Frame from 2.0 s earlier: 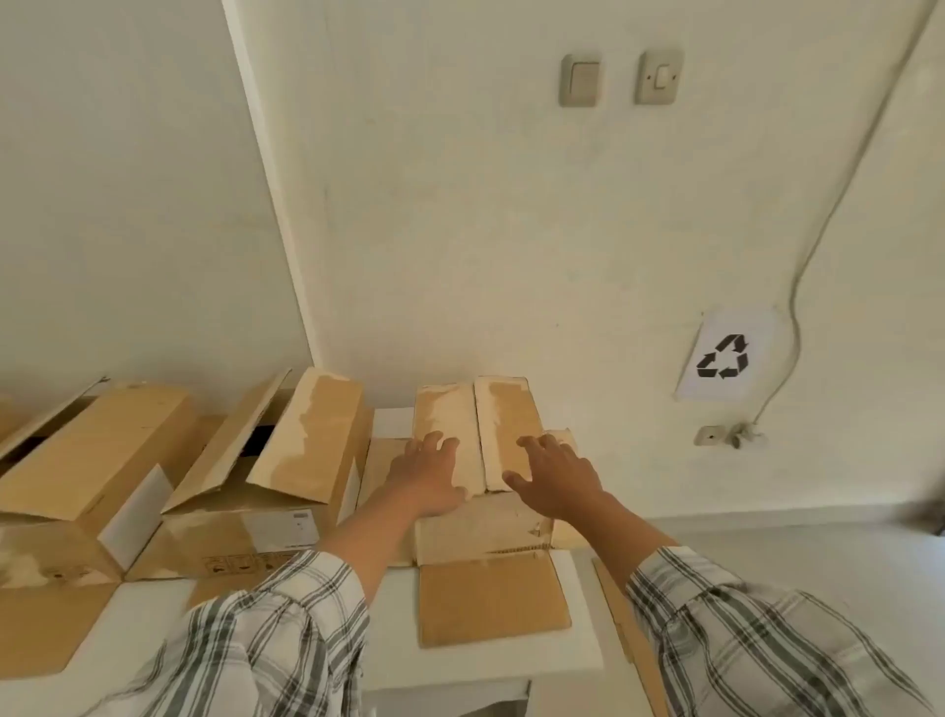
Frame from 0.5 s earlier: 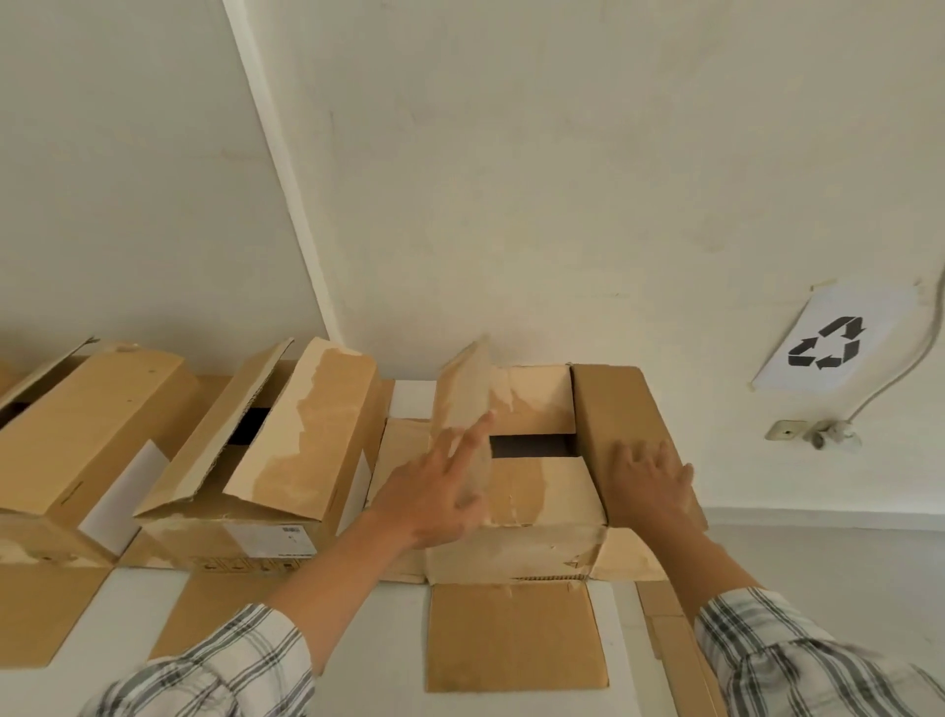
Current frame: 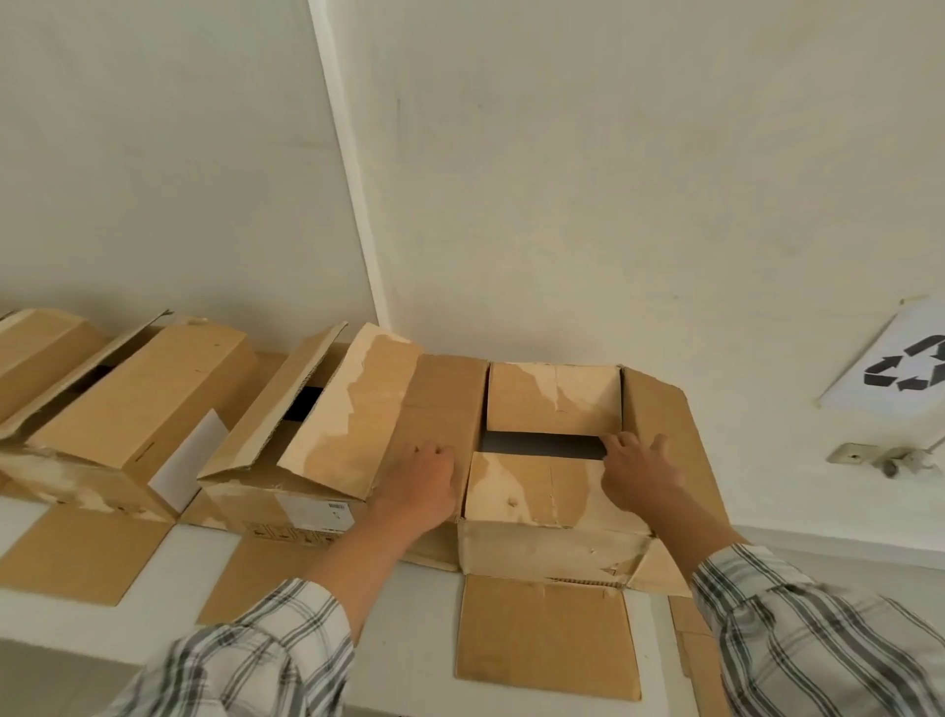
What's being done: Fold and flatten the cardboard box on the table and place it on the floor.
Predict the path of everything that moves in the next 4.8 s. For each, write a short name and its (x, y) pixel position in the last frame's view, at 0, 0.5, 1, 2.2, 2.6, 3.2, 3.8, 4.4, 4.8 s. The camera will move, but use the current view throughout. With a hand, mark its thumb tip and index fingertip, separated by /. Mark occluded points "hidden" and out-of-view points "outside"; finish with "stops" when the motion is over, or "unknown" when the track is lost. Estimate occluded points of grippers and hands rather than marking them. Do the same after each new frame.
cardboard box with torn patches and black stamp: (546, 473) (556, 473) (555, 503) (545, 462) (547, 464) (546, 468) (568, 486) (643, 511) (662, 502)
left hand: (442, 474)/(452, 460) (458, 433)/(457, 464) (505, 551)/(468, 448) (481, 409)/(478, 389) (475, 403)/(475, 399) (451, 415)/(446, 403) (457, 417)/(461, 414) (511, 516)/(466, 548) (520, 502)/(505, 513)
right hand: (610, 462)/(607, 448) (613, 411)/(618, 424) (597, 556)/(621, 482) (538, 365)/(568, 338) (551, 406)/(548, 348) (506, 433)/(521, 383) (453, 480)/(499, 417) (661, 454)/(669, 382) (754, 501)/(729, 426)

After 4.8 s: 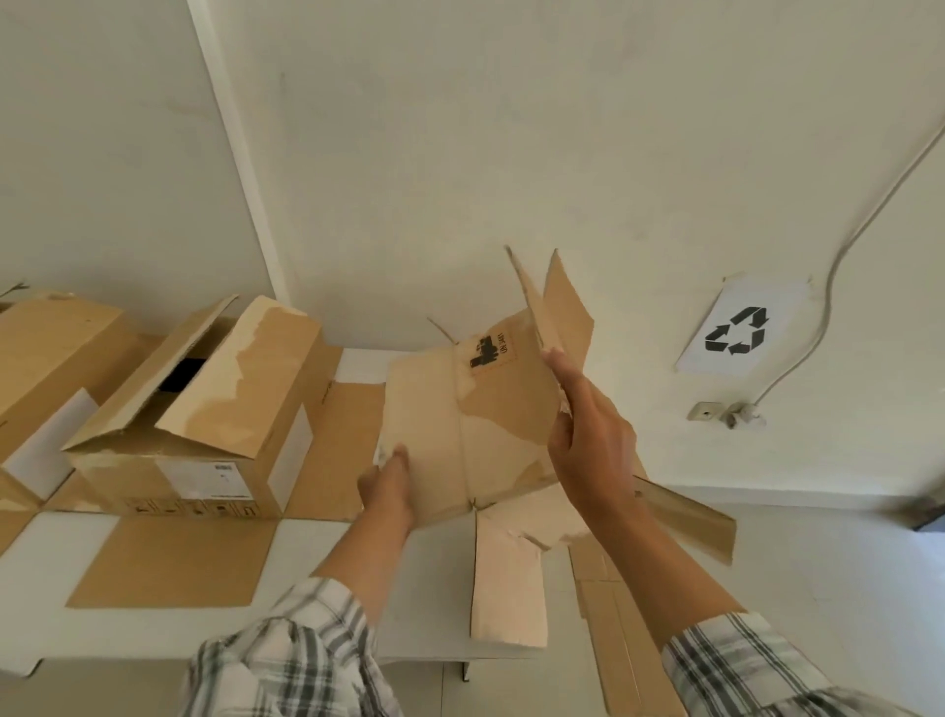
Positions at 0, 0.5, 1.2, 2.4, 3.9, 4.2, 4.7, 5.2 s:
cardboard box with torn patches and black stamp: (517, 429) (487, 354) (442, 405) (447, 461) (443, 505) (441, 505) (447, 513) (492, 549)
left hand: (405, 447)/(395, 462) (342, 317)/(336, 327) (296, 414)/(287, 403) (328, 472)/(315, 474) (424, 520)/(416, 486) (383, 586)/(374, 542) (355, 567)/(309, 555) (391, 597)/(350, 605)
right hand: (574, 414)/(548, 350) (602, 347)/(603, 287) (413, 396)/(421, 335) (400, 434)/(431, 410) (450, 520)/(456, 487) (471, 591)/(486, 548) (535, 568)/(594, 561) (605, 645)/(629, 637)

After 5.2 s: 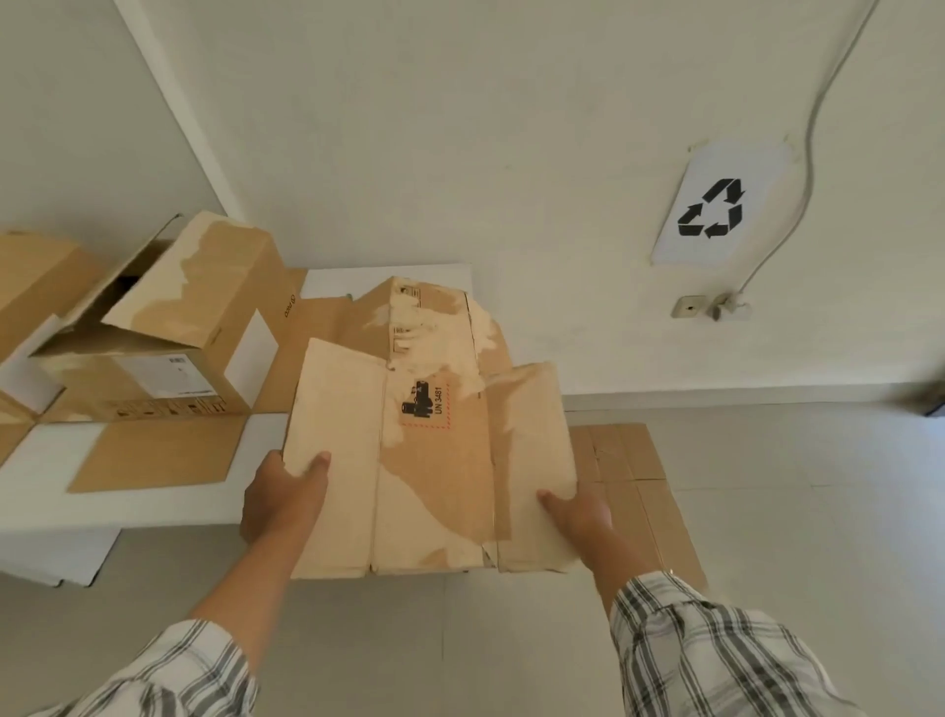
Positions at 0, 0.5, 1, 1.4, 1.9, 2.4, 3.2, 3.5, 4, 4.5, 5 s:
cardboard box with torn patches and black stamp: (436, 421) (564, 396) (671, 413) (658, 459) (628, 506) (613, 496) stops
PICO cardboard box with white label: (177, 325) (177, 325) (177, 325) (177, 325) (177, 325) (177, 325) (177, 325) (177, 325) (177, 325) (177, 325) (285, 354)
left hand: (326, 453)/(293, 465) (497, 420)/(465, 430) (635, 414)/(608, 410) (630, 472)/(610, 460) (605, 537)/(601, 514) (598, 562)/(600, 545) (667, 396)/(661, 384) (631, 313)/(625, 305) (368, 296)/(374, 282) (155, 264)/(167, 253) (96, 287)/(90, 262)
right hand: (538, 491)/(570, 489) (731, 442)/(743, 440) (831, 419)/(840, 420) (769, 463)/(773, 462) (711, 539)/(711, 531) (692, 562)/(677, 536) (735, 379)/(719, 358) (720, 277)/(700, 263) (494, 253)/(484, 237) (238, 233)/(237, 222) (103, 281)/(145, 256)

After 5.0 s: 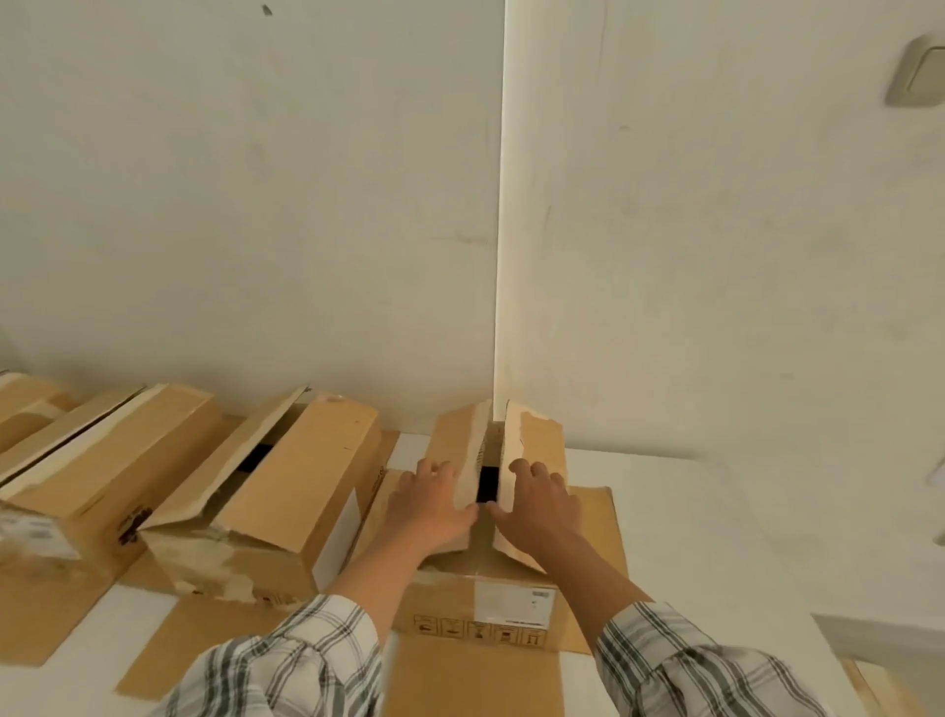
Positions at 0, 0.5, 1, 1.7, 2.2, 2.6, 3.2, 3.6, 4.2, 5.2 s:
PICO cardboard box with white label: (487, 525) (497, 530) (496, 528) (496, 530) (497, 556) (498, 556) (492, 535) (493, 541) (493, 525) (625, 597)
left hand: (476, 501)/(455, 465) (434, 478)/(435, 434) (402, 537)/(402, 512) (396, 473)/(396, 498) (434, 590)/(402, 495) (439, 582)/(405, 495) (435, 444)/(419, 430) (424, 443)/(429, 431) (387, 472)/(354, 442) (641, 530)/(654, 513)
right hand: (488, 497)/(513, 466) (592, 507)/(598, 469) (579, 553)/(578, 526) (539, 483)/(555, 496) (527, 585)/(558, 538) (513, 539)/(540, 493) (500, 446)/(517, 395) (503, 454)/(514, 407) (570, 476)/(588, 426) (753, 500)/(749, 482)

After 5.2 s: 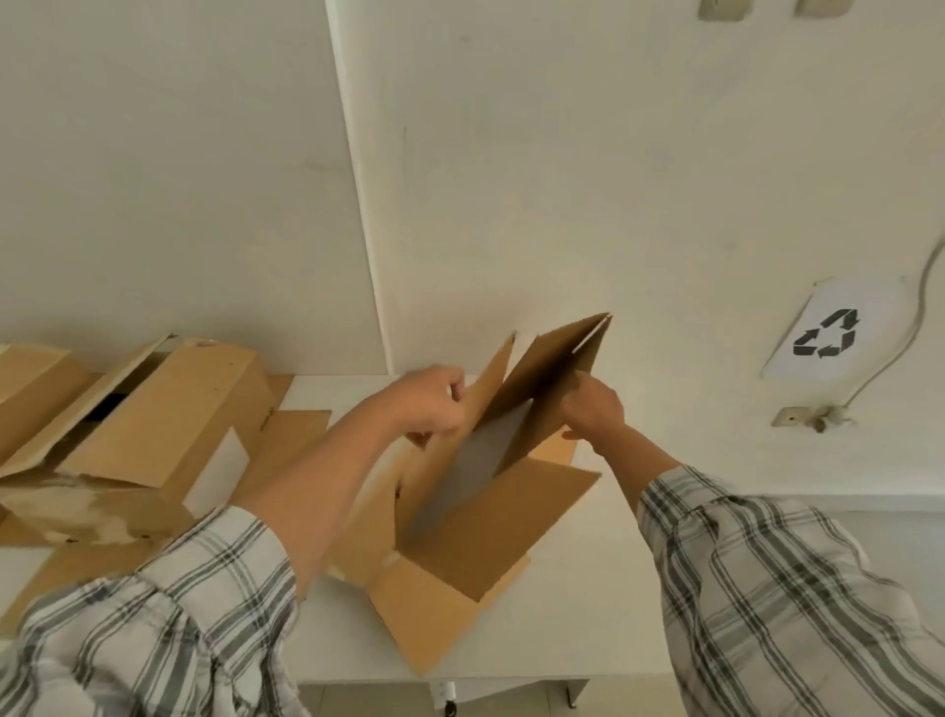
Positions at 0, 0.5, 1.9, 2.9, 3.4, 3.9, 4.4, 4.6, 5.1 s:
PICO cardboard box with white label: (472, 488) (540, 517) (486, 529) (487, 525) (487, 512) (487, 511) (509, 536) (577, 551) (818, 569)
left hand: (445, 421)/(461, 406) (606, 494)/(586, 499) (504, 496)/(484, 455) (506, 493)/(486, 452) (466, 590)/(450, 531) (444, 597)/(385, 535) (427, 584)/(402, 586) (504, 609)/(478, 616) (775, 604)/(744, 602)
right hand: (567, 392)/(571, 379) (583, 436)/(602, 391) (538, 468)/(559, 432) (513, 469)/(527, 442) (530, 579)/(549, 541) (558, 595)/(613, 564) (641, 608)/(666, 605) (750, 624)/(774, 612) outside

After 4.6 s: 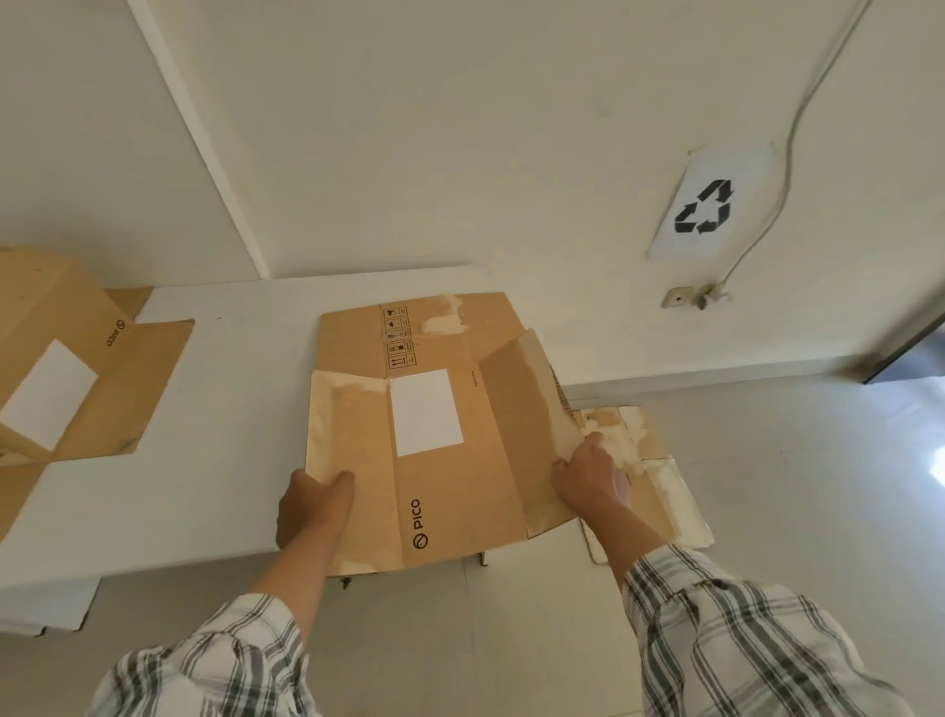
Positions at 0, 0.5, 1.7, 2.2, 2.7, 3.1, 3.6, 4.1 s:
PICO cardboard box with white label: (439, 424) (648, 413) (630, 483) (618, 481) (618, 481) (618, 481) (618, 481) hidden
left hand: (345, 475)/(324, 485) (590, 440)/(568, 443) (609, 515)/(593, 505) (613, 537)/(594, 511) (671, 491)/(647, 463) (713, 391)/(677, 360) (574, 396)/(549, 364) (238, 374)/(232, 351)
right hand: (565, 458)/(589, 447) (831, 464)/(852, 460) (707, 503)/(704, 484) (697, 527)/(680, 506) (742, 454)/(725, 433) (803, 352)/(779, 327) (690, 336)/(662, 311) (333, 317)/(319, 292)

